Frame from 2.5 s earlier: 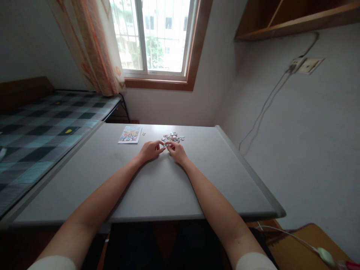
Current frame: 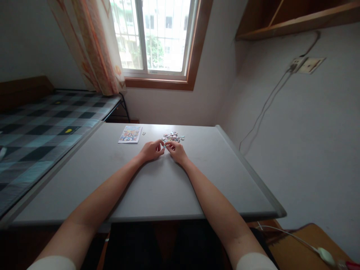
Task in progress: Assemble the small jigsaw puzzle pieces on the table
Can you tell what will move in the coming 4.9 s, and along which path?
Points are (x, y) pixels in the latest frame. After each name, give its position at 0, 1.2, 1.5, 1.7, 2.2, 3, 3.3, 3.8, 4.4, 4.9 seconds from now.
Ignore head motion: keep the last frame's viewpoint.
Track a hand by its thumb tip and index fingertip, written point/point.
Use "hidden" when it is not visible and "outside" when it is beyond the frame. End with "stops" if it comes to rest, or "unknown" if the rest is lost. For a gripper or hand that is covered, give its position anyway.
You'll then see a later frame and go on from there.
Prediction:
small jigsaw puzzle piece: (164, 146) (155, 138) (150, 139) (150, 139) (150, 137) (147, 135) stops
left hand: (163, 150)/(164, 147) (154, 140)/(154, 138) (150, 141)/(148, 141) (149, 141)/(148, 140) (154, 143)/(151, 143) (155, 142)/(150, 137) stops

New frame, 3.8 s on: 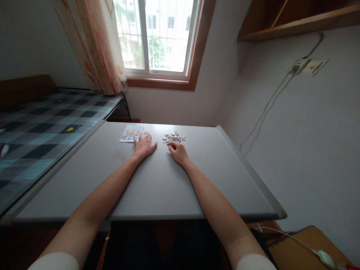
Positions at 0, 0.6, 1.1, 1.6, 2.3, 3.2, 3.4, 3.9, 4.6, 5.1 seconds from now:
left hand: (156, 142)/(151, 135) (156, 142)/(151, 136) (155, 142)/(150, 136) (155, 141)/(151, 136) (156, 142)/(151, 135) (155, 142)/(150, 136) (156, 142)/(154, 136) (160, 146)/(161, 143) stops
right hand: (169, 147)/(166, 146) (169, 147)/(166, 146) (170, 147)/(166, 146) (170, 147)/(166, 146) (170, 147)/(166, 146) (169, 147)/(166, 146) (172, 145)/(168, 144) (179, 146)/(178, 143) (175, 146)/(176, 146) (176, 146)/(176, 146)

